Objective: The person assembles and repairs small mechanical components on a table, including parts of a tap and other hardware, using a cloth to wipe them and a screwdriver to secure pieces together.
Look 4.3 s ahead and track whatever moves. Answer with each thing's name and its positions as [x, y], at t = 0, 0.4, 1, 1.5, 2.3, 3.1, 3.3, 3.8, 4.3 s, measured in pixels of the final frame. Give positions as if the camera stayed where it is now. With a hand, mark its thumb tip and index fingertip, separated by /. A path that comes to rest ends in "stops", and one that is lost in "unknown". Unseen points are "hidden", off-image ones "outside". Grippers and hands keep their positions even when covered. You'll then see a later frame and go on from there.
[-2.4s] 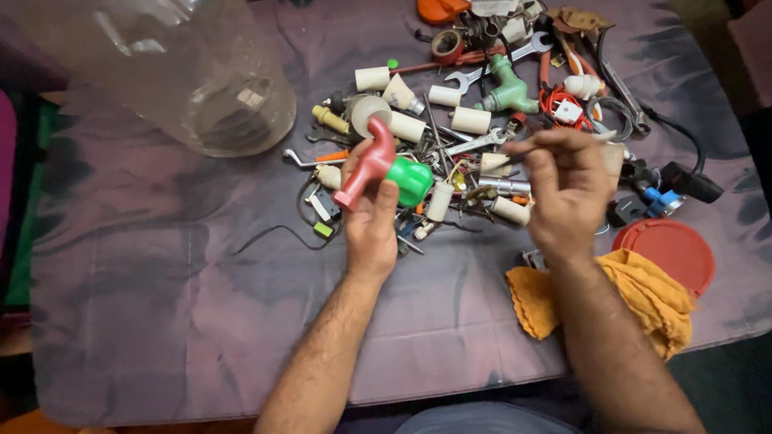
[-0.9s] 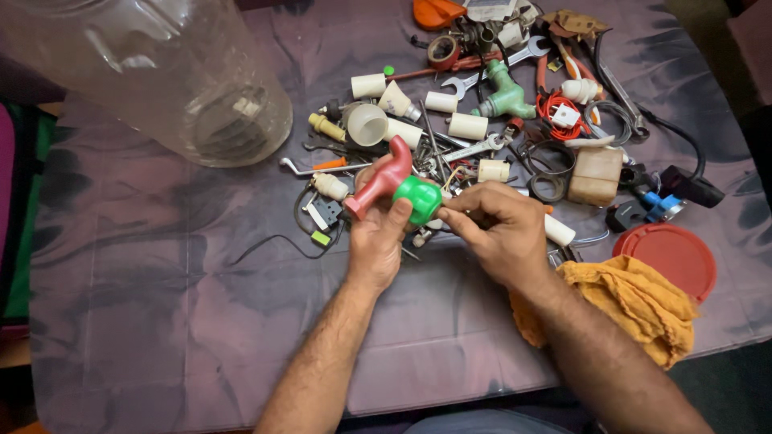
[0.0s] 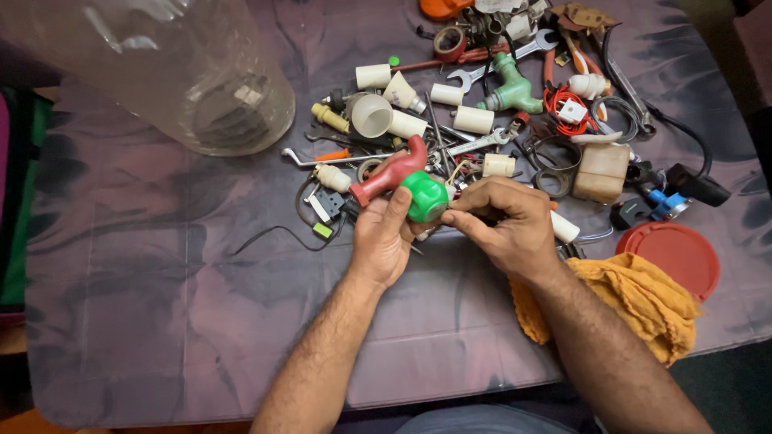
left hand: [401, 191]/[406, 156] [402, 189]/[401, 152] [400, 189]/[391, 147] [397, 185]/[400, 155] [414, 193]/[402, 154] [415, 196]/[409, 156] [414, 188]/[418, 159] [420, 198]/[400, 151] [418, 198]/[405, 156]
right hand: [449, 217]/[458, 207] [444, 214]/[454, 207] [432, 222]/[436, 209] [457, 197]/[450, 185] [454, 205]/[453, 198] [452, 212]/[457, 211] [446, 217]/[452, 216] [448, 207]/[452, 203] [448, 216]/[455, 211]

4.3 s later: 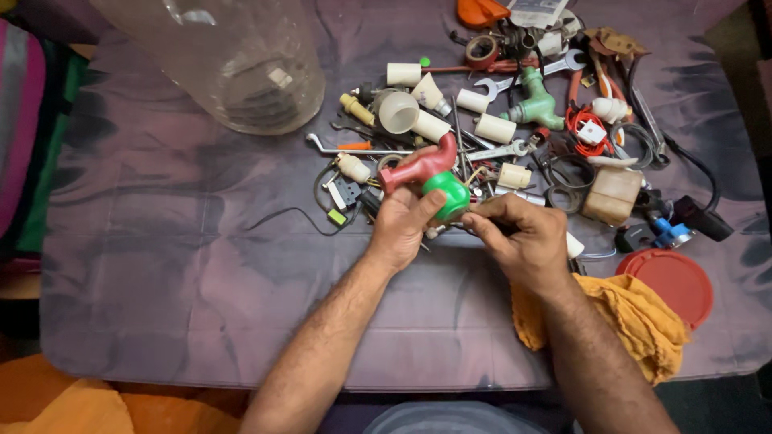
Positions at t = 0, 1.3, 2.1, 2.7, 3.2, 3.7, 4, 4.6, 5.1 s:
red plastic tap body: [422, 166] [421, 167] [396, 164] [389, 156] [373, 144] [381, 152] [384, 154] [335, 147] [335, 149]
green tap knob: [446, 197] [448, 193] [423, 181] [418, 177] [416, 153] [419, 184] [412, 191] [364, 171] [371, 167]
small round whitish cap: [456, 213] [458, 207] [448, 243] [441, 270] stops
black screwdriver with yellow end: hidden hidden hidden [466, 235] [464, 252] stops
cream threaded pipe fitting: [514, 176] [514, 176] [514, 176] [514, 176] [514, 176] [514, 176] [514, 176] [526, 143] [545, 141]
left hand: [443, 194]/[435, 151] [435, 183]/[443, 162] [403, 168]/[433, 165] [397, 164]/[402, 132] [403, 167]/[401, 133] [380, 163]/[400, 154] [379, 164]/[400, 156] [331, 150]/[363, 147] [334, 149]/[366, 150]
right hand: [470, 216]/[478, 212] [460, 224]/[464, 216] [477, 229]/[477, 228] [459, 252]/[459, 233] [479, 225]/[481, 208] [581, 173]/[586, 161] [509, 224]/[520, 202] [516, 183]/[525, 169] [451, 215]/[432, 185]

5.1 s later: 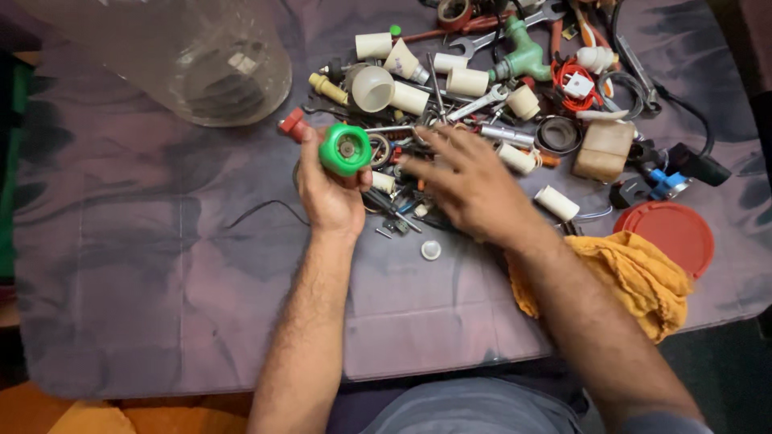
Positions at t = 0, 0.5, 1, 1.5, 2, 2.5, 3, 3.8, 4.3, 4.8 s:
red plastic tap body: [304, 134] [305, 135] [320, 146] [347, 152] [368, 158] [375, 162] [377, 162] [383, 173] [378, 165] [384, 172]
green tap knob: [345, 149] [347, 149] [361, 139] [381, 151] [403, 190] [412, 189] [415, 189] stops
black screwdriver with blue end: hidden hidden hidden hidden [537, 163] [498, 211] [492, 210] [486, 194] [469, 192] [476, 190]
left hand: [302, 134]/[337, 131] [302, 134]/[341, 129] [318, 137]/[351, 133] [351, 165]/[371, 131] [368, 198]/[402, 158] [389, 198]/[409, 163] [396, 198]/[413, 165] [432, 207]/[417, 172] [424, 187]/[409, 172] [429, 198]/[416, 176]
right hand: [435, 190]/[411, 161] [480, 184]/[456, 178] [446, 168]/[433, 140] [446, 163]/[434, 153] [527, 164]/[523, 154] [478, 220]/[486, 200] [472, 217]/[483, 197] [468, 192]/[471, 188] [459, 200]/[464, 185] [463, 186]/[468, 180]

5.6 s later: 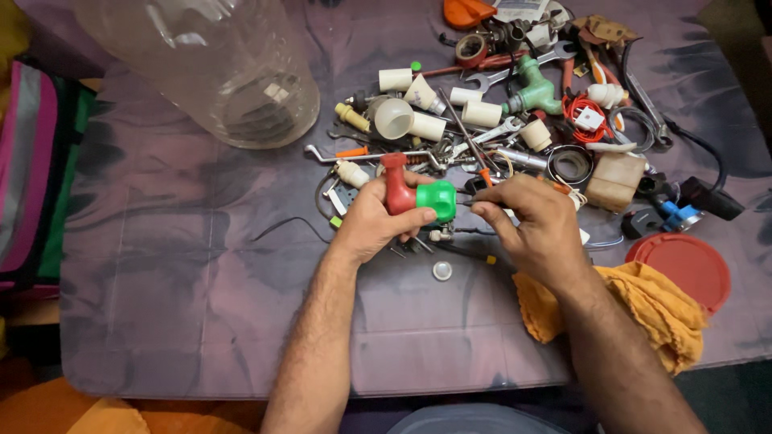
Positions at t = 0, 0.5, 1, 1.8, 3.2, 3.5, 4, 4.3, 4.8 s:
red plastic tap body: [398, 188] [397, 184] [397, 183] [401, 184] [370, 189] [348, 181] [350, 186] [329, 183] [296, 167]
green tap knob: [437, 201] [435, 198] [436, 197] [445, 198] [443, 239] [396, 280] [365, 335] [357, 331] [375, 280]
black screwdriver with blue end: [485, 205] [486, 202] [486, 203] [496, 202] [475, 272] [420, 288] [371, 339] [360, 350] [344, 327]
left hand: [434, 216]/[434, 187] [433, 211]/[431, 180] [433, 210]/[428, 179] [430, 204]/[434, 184] [359, 164]/[390, 162] [335, 161]/[362, 157] [339, 172]/[364, 162] [313, 173]/[346, 165] [274, 154]/[303, 140]
right hand: [475, 207]/[481, 198] [473, 206]/[480, 198] [477, 203]/[482, 197] [482, 204]/[487, 193] [449, 271]/[455, 210] [416, 289]/[408, 259] [384, 348]/[365, 290] [372, 357]/[356, 301] [390, 302]/[357, 264]

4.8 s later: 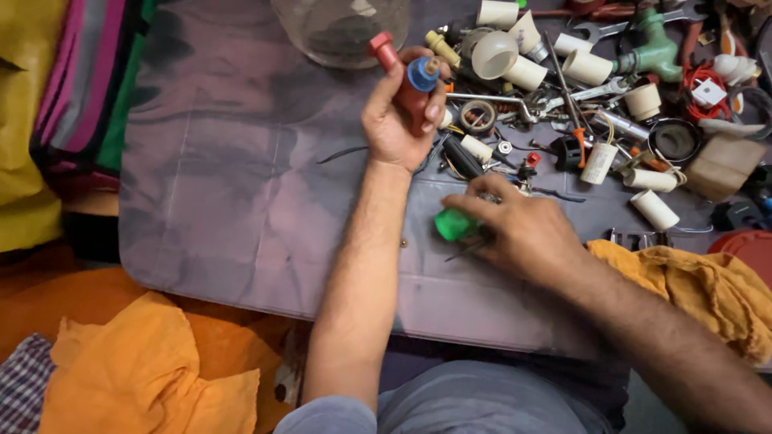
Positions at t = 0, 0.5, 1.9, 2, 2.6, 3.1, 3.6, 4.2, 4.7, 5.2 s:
red plastic tap body: [407, 87] [397, 86] [437, 90] [438, 90] [530, 127] [584, 188] [585, 184] [584, 181] [573, 182] [574, 182]
green tap knob: [455, 223] [435, 202] stops
black screwdriver with blue end: [473, 247] [433, 275] [487, 215] [488, 210] [509, 215] stops
orange cloth: [690, 293] [690, 293] [690, 293] [690, 293] [738, 310] [599, 267] [591, 275] [613, 253] [585, 252] [586, 257]
left hand: [388, 68]/[420, 58] [382, 66]/[413, 54] [425, 75]/[451, 58] [428, 75]/[454, 57] [533, 119]/[557, 107] [611, 210]/[618, 210] [616, 198]/[611, 201] [612, 189]/[611, 182] [577, 170]/[589, 184] [571, 155]/[587, 178]
right hand: [473, 245]/[448, 201] [437, 263]/[414, 235] [503, 227]/[497, 198] [502, 227]/[501, 201] [673, 254]/[690, 252] [650, 238]/[657, 221] [647, 229]/[655, 232] [701, 193]/[704, 180] [633, 212]/[645, 197] [616, 212]/[641, 190]

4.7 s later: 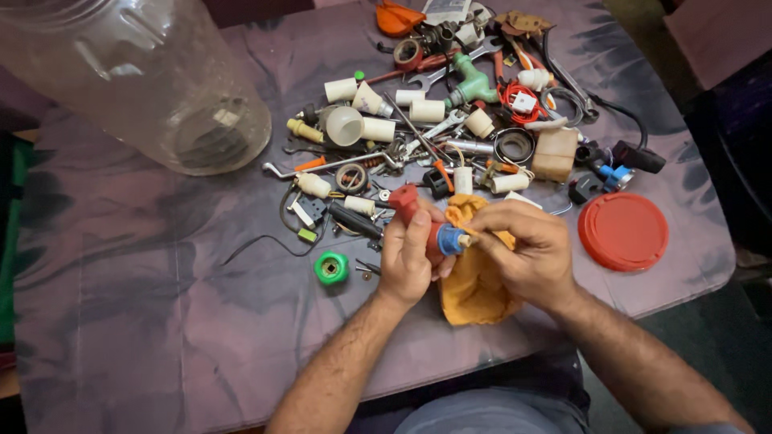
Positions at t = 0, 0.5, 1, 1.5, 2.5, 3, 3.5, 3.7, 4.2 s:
red plastic tap body: [422, 225] [427, 224] [429, 213] [455, 240] [447, 241] [466, 248] [480, 257] [472, 246] [474, 244]
orange cloth: [479, 271] [481, 274] [476, 270] [480, 274] [475, 270] [486, 281] [500, 295] [495, 289] [489, 282]
left hand: [420, 215]/[438, 222] [416, 202]/[437, 217] [444, 223]/[440, 203] [472, 229]/[461, 202] [469, 232]/[453, 205] [472, 235]/[470, 212] [486, 242]/[487, 221] [480, 235]/[479, 212] [478, 230]/[480, 203]
right hand: [477, 236]/[477, 223] [464, 241]/[470, 219] [468, 219]/[466, 206] [484, 213]/[476, 203] [487, 212]/[489, 208] [492, 206]/[495, 203] [506, 220]/[510, 214] [493, 220]/[497, 210] [491, 199]/[493, 202]

